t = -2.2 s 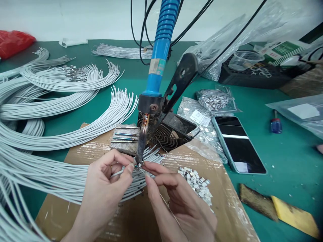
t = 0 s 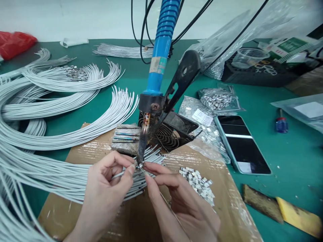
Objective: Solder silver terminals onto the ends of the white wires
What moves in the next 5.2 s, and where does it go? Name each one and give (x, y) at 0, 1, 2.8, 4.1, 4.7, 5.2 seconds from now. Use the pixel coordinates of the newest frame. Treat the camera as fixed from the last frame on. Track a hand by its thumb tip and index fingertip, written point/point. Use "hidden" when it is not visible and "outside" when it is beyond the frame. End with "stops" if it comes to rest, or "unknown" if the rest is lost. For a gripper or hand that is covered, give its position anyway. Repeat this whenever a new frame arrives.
thin solder wire: (172, 210) (171, 209) hidden outside outside outside
white wire: (118, 175) (118, 176) outside stops
small silver terminal: (141, 166) (141, 166) outside hidden hidden hidden
small silver terminal: hidden hidden hidden (135, 209) (137, 214) (138, 224)
right hand: (147, 175)/(150, 186) (147, 175)/(149, 184) (262, 222)/(214, 211) (139, 212)/(135, 216) (138, 214)/(131, 212) (137, 224)/(132, 223)

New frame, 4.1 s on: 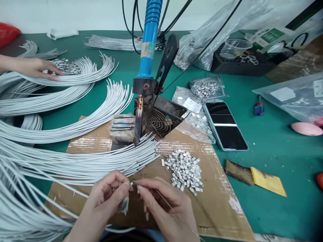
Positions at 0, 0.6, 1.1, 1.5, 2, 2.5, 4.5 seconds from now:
thin solder wire: (172, 208) (171, 208) (174, 205) (171, 207) (167, 207) (168, 201) (169, 212)
white wire: (117, 190) (119, 192) (119, 195) (117, 199) (122, 195) (118, 196) (119, 197)
small silver terminal: (134, 184) (136, 186) (138, 193) (137, 193) (138, 186) (138, 186) (140, 188)
left hand: (132, 180)/(128, 194) (138, 181)/(127, 194) (139, 192)/(126, 199) (140, 193)/(128, 201) (141, 184)/(134, 201) (143, 184)/(132, 190) (144, 185)/(131, 191)
right hand: (138, 185)/(135, 189) (137, 186)/(131, 185) (137, 191)/(132, 195) (137, 195)/(132, 201) (138, 186)/(136, 195) (137, 188)/(132, 183) (153, 193)/(146, 194)

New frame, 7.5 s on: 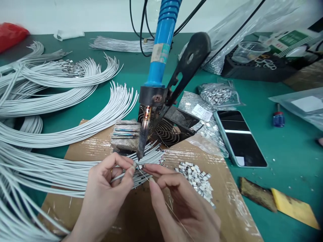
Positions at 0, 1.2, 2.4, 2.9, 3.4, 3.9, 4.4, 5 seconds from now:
thin solder wire: (173, 212) (175, 208) (174, 207) (174, 208) (174, 207) stops
small silver terminal: (141, 167) (141, 160) stops
left hand: (138, 168)/(134, 174) (136, 159)/(133, 165) (135, 160)/(133, 166) stops
right hand: (153, 178)/(154, 193) (153, 172)/(154, 185) (153, 171)/(154, 184) (152, 172)/(153, 184) (152, 171)/(152, 183) (150, 172)/(152, 183) (150, 172)/(151, 181) (149, 171)/(150, 180)

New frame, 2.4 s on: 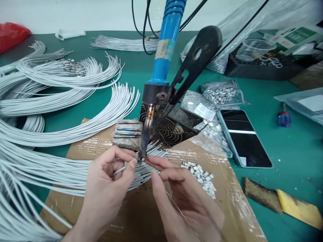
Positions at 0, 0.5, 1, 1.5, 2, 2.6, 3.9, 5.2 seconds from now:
right hand: (155, 171)/(157, 184) (155, 171)/(156, 184) (154, 171)/(155, 182) (152, 171)/(155, 183) (152, 171)/(154, 181) (152, 171)/(153, 180) (152, 171)/(152, 180) (153, 172)/(151, 179)

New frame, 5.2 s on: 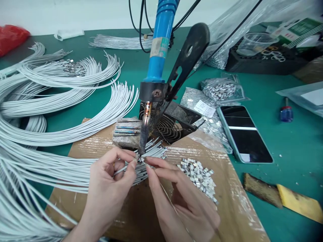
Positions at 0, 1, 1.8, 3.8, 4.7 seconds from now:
thin solder wire: (172, 203) (171, 201) (172, 204) hidden outside
white wire: (120, 171) (119, 170) (120, 170) (128, 236) hidden
small silver terminal: (143, 159) (143, 157) (142, 158) (156, 241) (156, 241)
left hand: (137, 161)/(137, 165) (137, 159)/(136, 163) (136, 160)/(135, 165) (114, 197)/(122, 185) unknown
right hand: (152, 168)/(150, 175) (150, 166)/(148, 173) (150, 168)/(149, 176) (234, 202)/(206, 200) (189, 201)/(189, 199)

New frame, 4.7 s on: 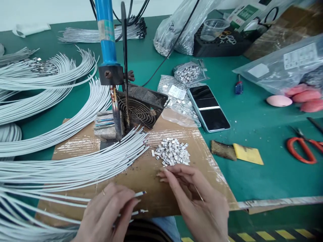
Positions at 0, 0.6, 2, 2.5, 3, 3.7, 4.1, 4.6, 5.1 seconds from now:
thin solder wire: (198, 192) (165, 191) (165, 192) (156, 202) (162, 192) (163, 189) (163, 200) (164, 203) (166, 201)
white wire: (115, 182) (113, 185) (117, 195) (113, 192) (113, 197) (111, 200) (109, 202) (109, 203) (115, 203)
small silver terminal: (162, 170) (132, 177) (135, 187) (130, 184) (131, 183) (135, 182) (131, 193) (131, 193) (134, 190)
right hand: (167, 172)/(167, 170) (137, 179)/(131, 177) (137, 186)/(136, 199) (134, 187)/(127, 191) (134, 186)/(127, 188) (140, 183)/(132, 184) (134, 192)/(124, 190) (138, 192)/(127, 194) (136, 192)/(127, 195)

